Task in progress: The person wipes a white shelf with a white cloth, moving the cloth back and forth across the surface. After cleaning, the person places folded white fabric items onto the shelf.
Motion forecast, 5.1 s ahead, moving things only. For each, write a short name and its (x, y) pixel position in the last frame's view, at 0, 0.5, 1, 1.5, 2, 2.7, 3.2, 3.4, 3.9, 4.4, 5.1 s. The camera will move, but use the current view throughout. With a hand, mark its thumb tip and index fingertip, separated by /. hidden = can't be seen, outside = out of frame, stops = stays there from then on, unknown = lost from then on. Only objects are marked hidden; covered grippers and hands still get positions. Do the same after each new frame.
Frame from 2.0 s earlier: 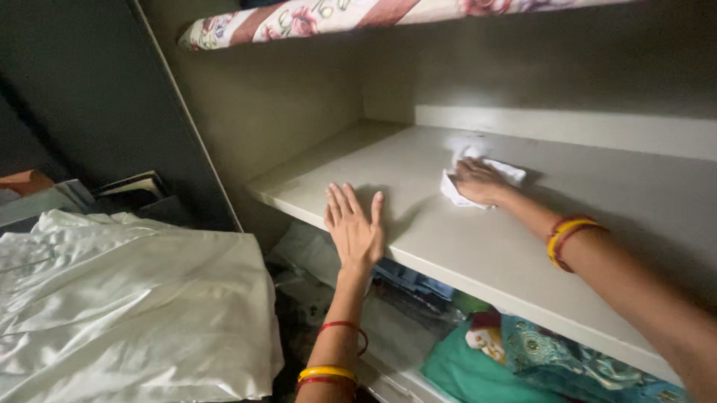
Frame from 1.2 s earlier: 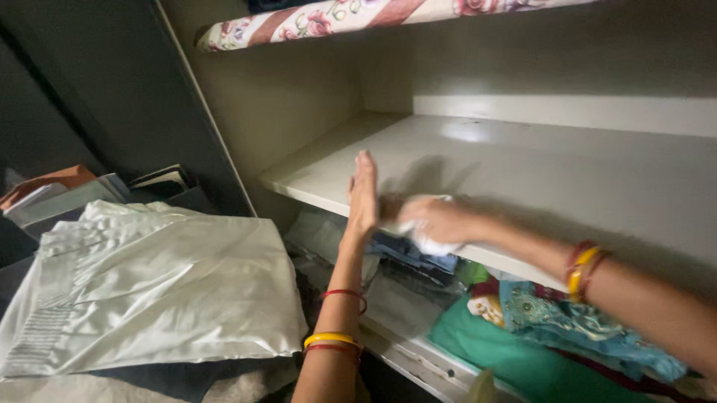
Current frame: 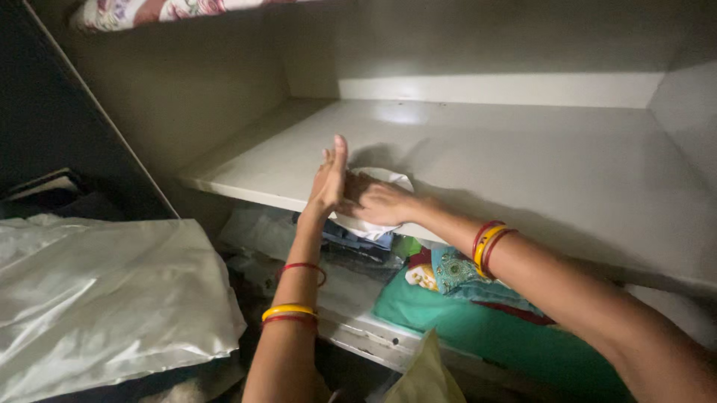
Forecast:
white cleaning cloth: (372, 201) (438, 152) (551, 110) (372, 129) (334, 175) (339, 175) (455, 125) (417, 136) (371, 154) (442, 161) (337, 193)
left hand: (338, 140)/(333, 145) (433, 157)/(409, 141) (463, 160)/(434, 138) (401, 132)/(374, 128) (315, 156)/(285, 157) (322, 161)/(287, 154) (333, 157)/(291, 144) (330, 154)/(287, 141) (328, 157)/(290, 139) (332, 159)/(291, 144) (301, 155)/(280, 153)
right hand: (343, 208)/(342, 186) (426, 158)/(419, 144) (540, 107)/(553, 94) (392, 154)/(381, 143) (363, 180)/(346, 182) (355, 189)/(337, 181) (443, 131)/(455, 125) (410, 147)/(410, 142) (380, 160)/(355, 147) (442, 175)/(425, 167) (306, 212)/(303, 192)

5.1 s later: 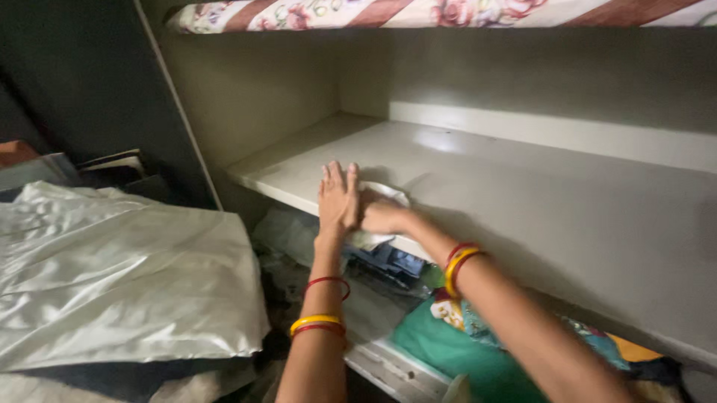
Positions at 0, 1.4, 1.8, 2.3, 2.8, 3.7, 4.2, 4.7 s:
white cleaning cloth: (379, 210) (442, 174) (471, 154) (331, 178) (335, 175) (387, 157) (304, 147) (233, 174)
left hand: (353, 169)/(331, 164) (356, 178)/(324, 165) (353, 181)/(319, 163) (297, 168)/(289, 171) (269, 180)/(266, 180) (323, 177)/(299, 162) (292, 163)/(252, 159) (262, 179)/(236, 187)
right hand: (347, 224)/(346, 204) (443, 178)/(426, 167) (461, 155)/(466, 146) (307, 205)/(294, 182) (347, 179)/(336, 154) (402, 163)/(387, 151) (310, 155)/(308, 152) (252, 177)/(233, 181)

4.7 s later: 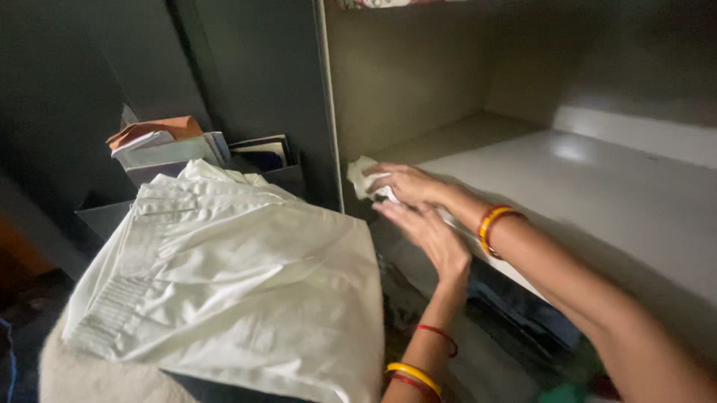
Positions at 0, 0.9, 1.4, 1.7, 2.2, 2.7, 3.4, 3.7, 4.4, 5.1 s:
white cleaning cloth: (370, 180) (642, 208) (531, 220) (588, 195) (518, 207) (705, 205) outside outside (590, 226) (646, 157)
left hand: (421, 200)/(381, 201) (546, 220)/(494, 178) (541, 217)/(484, 176) (521, 189)/(460, 179) (524, 189)/(465, 176) (539, 213)/(526, 192) (553, 195)/(523, 187) (554, 201)/(534, 189) (570, 221)/(546, 205) (694, 221)/(621, 183)
right hand: (390, 187)/(368, 188) (686, 231)/(625, 204) (552, 235)/(529, 234) (621, 214)/(578, 191) (561, 228)/(522, 220) (713, 223)/(679, 203) outside outside/(704, 233) (597, 263)/(577, 241) (648, 169)/(642, 156)

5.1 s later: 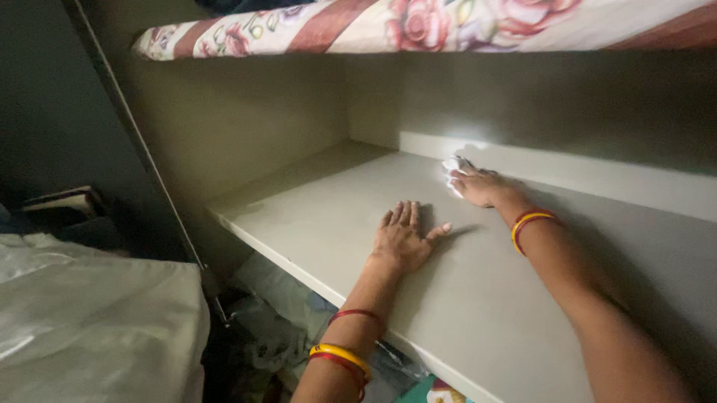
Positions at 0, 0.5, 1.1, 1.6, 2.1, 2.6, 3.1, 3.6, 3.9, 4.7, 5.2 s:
white cleaning cloth: (457, 174) (599, 212) (439, 264) (338, 256) (499, 188) (329, 219) (335, 298) (482, 191) (450, 175) (321, 278) (433, 211)
left hand: (450, 230)/(413, 201) (444, 235)/(413, 210) (383, 284)/(373, 251) (288, 232)/(276, 212) (338, 251)/(308, 210) (330, 247)/(291, 204) (292, 237)/(277, 213) (355, 253)/(338, 219) (353, 252)/(338, 216) (296, 216)/(272, 192) (342, 233)/(310, 208)
right hand: (458, 183)/(457, 173) (594, 219)/(597, 209) (457, 304)/(449, 285) (360, 267)/(330, 261) (489, 199)/(499, 187) (345, 239)/(339, 234) (339, 300)/(323, 288) (474, 202)/(482, 183) (448, 184)/(447, 167) (326, 275)/(311, 274) (446, 213)/(424, 201)

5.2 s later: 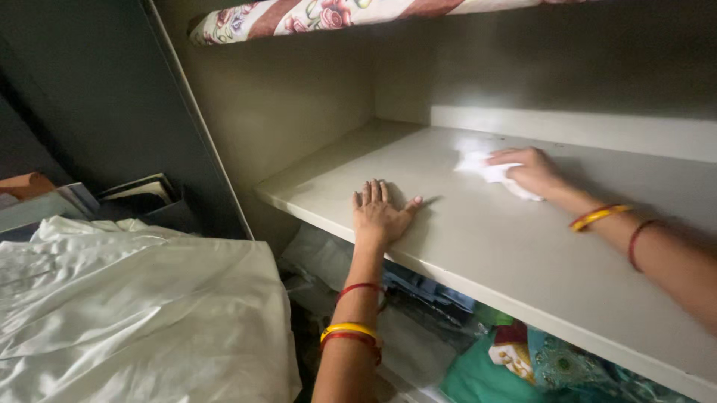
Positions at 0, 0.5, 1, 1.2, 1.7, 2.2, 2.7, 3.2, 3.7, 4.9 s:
white cleaning cloth: (496, 172) (442, 203) (479, 174) (425, 232) (528, 164) (452, 208) (439, 257) (364, 186) (279, 179) (383, 219)
left hand: (420, 196)/(379, 177) (405, 180)/(389, 167) (403, 176)/(387, 168) (401, 156)/(389, 158) (399, 156)/(383, 165) (426, 175)/(404, 165) (395, 217)/(374, 201) (348, 207)/(321, 203) (201, 227)/(247, 214) (337, 199)/(341, 203)
right hand: (510, 173)/(486, 164) (458, 211)/(431, 196) (494, 189)/(481, 177) (440, 229)/(411, 216) (532, 169)/(524, 155) (476, 222)/(445, 207) (477, 267)/(429, 251) (366, 201)/(367, 184) (273, 200)/(277, 184) (406, 248)/(378, 224)

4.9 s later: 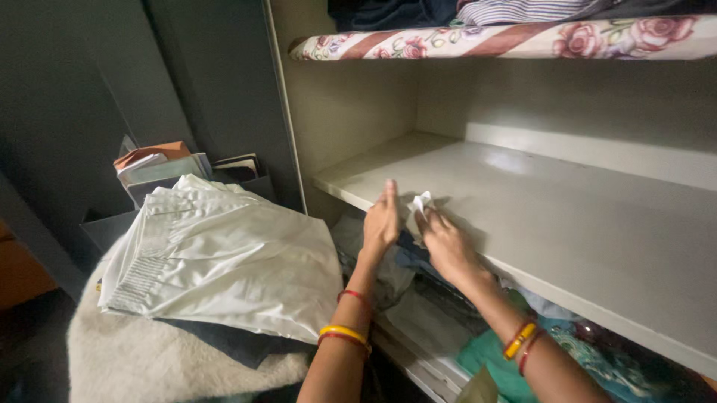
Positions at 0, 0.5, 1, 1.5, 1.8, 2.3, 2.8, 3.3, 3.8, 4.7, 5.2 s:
white cleaning cloth: (423, 205) (491, 244) (625, 218) (532, 228) (457, 251) (615, 206) (582, 219) (468, 251) (604, 193) (479, 241) (636, 190)
left hand: (389, 186)/(388, 191) (454, 212)/(439, 186) (472, 219)/(456, 190) (473, 214)/(459, 187) (494, 190)/(469, 173) (507, 212)/(475, 181) (507, 209)/(471, 185) (459, 180)/(441, 172) (483, 204)/(451, 169) (469, 189)/(447, 168) (530, 222)/(488, 186)
right hand: (440, 230)/(419, 208) (486, 247)/(493, 226) (614, 221)/(609, 216) (533, 250)/(527, 238) (457, 235)/(454, 220) (616, 198)/(625, 188) (586, 226)/(582, 219) (464, 234)/(449, 230) (599, 198)/(599, 194) (472, 229)/(451, 220) (630, 186)/(630, 187)

